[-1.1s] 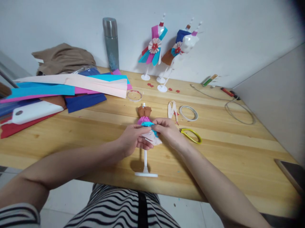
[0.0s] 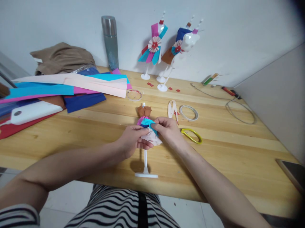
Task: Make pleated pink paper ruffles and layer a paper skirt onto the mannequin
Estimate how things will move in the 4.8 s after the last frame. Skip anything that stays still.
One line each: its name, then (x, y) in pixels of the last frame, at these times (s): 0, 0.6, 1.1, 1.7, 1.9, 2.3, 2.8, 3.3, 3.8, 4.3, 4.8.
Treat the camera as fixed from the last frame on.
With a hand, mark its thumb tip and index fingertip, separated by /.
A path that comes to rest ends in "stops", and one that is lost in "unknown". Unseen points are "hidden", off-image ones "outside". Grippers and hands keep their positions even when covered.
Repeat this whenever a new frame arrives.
left hand: (150, 130)/(152, 133) (149, 131)/(151, 133) (148, 127)/(153, 133) (152, 134)/(152, 137) (152, 134)/(152, 136) (153, 134)/(152, 137) (155, 134)/(151, 136) (154, 133)/(152, 135) (151, 134)/(151, 136) (148, 129)/(151, 131) (144, 124)/(153, 130)
right hand: (151, 125)/(155, 130) (150, 128)/(154, 131) (151, 126)/(154, 130) (152, 124)/(156, 128) (152, 128)/(157, 131) (154, 126)/(157, 131) (157, 126)/(158, 129) (155, 128)/(159, 133) (157, 125)/(159, 129) (155, 132)/(158, 133) (161, 131)/(161, 132)

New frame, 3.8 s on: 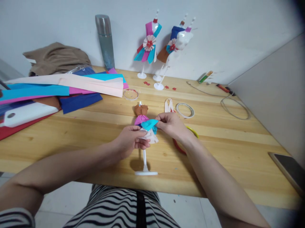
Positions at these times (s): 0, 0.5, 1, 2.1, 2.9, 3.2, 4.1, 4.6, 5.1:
left hand: (147, 132)/(148, 134) (145, 127)/(147, 129) (141, 122)/(149, 129) (149, 125)/(153, 124) (151, 122)/(150, 124) (152, 119)/(149, 123) (153, 119)/(150, 123) (152, 119)/(153, 122) (156, 123)/(153, 122)
right hand: (154, 123)/(155, 127) (152, 130)/(154, 132) (157, 129)/(158, 131) (160, 131)/(156, 130) (157, 126)/(158, 126) (159, 124)/(161, 125) (158, 124)/(160, 125) (157, 122)/(161, 122) (158, 121)/(163, 119)

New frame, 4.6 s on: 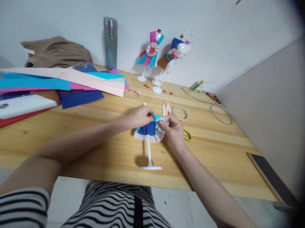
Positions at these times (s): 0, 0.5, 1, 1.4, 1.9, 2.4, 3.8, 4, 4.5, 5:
small mannequin with brown top and layered paper skirt: (147, 129) (147, 130) (147, 128) (147, 128) (148, 129) (150, 131) (151, 133) (153, 133) stops
left hand: (153, 118)/(153, 121) (157, 122)/(153, 121) (154, 117)/(153, 117) (153, 117)/(152, 119) (156, 121)/(156, 120) (153, 123)/(151, 125) (158, 131)/(159, 131) (156, 129)/(153, 132) (156, 125)/(160, 125) (155, 125)/(157, 127)
right hand: (158, 121)/(161, 121) (159, 120)/(163, 118) (158, 126)/(160, 114) (157, 124)/(158, 117) (159, 123)/(159, 125) (162, 129)/(161, 131) (161, 129)/(163, 135) (162, 126)/(164, 132) (163, 129)/(162, 131) (162, 135)/(157, 136)

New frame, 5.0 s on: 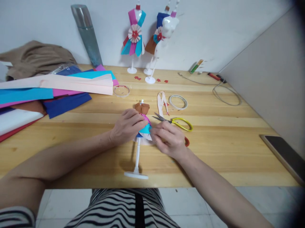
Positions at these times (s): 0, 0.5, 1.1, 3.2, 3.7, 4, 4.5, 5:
small mannequin with brown top and layered paper skirt: (143, 130) (142, 132) (146, 134) (129, 119) (129, 120) (130, 120) stops
left hand: (144, 123)/(147, 125) (140, 124)/(141, 127) (144, 147)/(139, 144) unknown
right hand: (154, 133)/(149, 135) (153, 142)/(149, 144) (156, 120)/(154, 119) (130, 126)/(131, 118) (128, 130)/(126, 123) (135, 126)/(132, 126) (142, 117)/(140, 118) (138, 122)/(134, 118)

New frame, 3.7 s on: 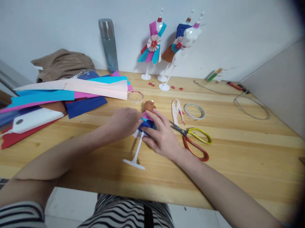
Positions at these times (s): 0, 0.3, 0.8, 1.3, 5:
small mannequin with brown top and layered paper skirt: (145, 126) (148, 127) (146, 127) (147, 128) (140, 151)
long pale pink paper sheet: (81, 85) (81, 85) (81, 85) (81, 85) (120, 45)
left hand: (139, 120)/(137, 124) (143, 124)/(143, 125) (142, 123)/(143, 128) (146, 132)/(142, 135) outside
right hand: (143, 136)/(140, 129) (152, 134)/(148, 132) (158, 124)/(156, 125) (155, 129)/(150, 125) unknown

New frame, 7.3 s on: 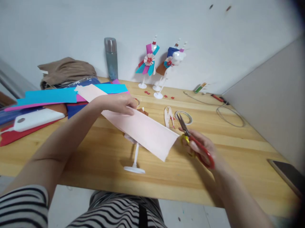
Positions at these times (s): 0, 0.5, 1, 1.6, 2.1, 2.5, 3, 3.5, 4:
scissors with red and yellow handles: (192, 141) (203, 153) (206, 165) (197, 153) (194, 147) stops
left hand: (131, 112)/(129, 114) (137, 113)/(139, 116) (142, 107)/(138, 106) unknown
right hand: (188, 141)/(178, 130) (202, 163)/(188, 147) (197, 171)/(185, 148) (186, 156)/(177, 140) (184, 153)/(176, 139) (184, 151)/(181, 146) (183, 150)/(180, 145) (182, 148)/(189, 151) (184, 150)/(185, 147)

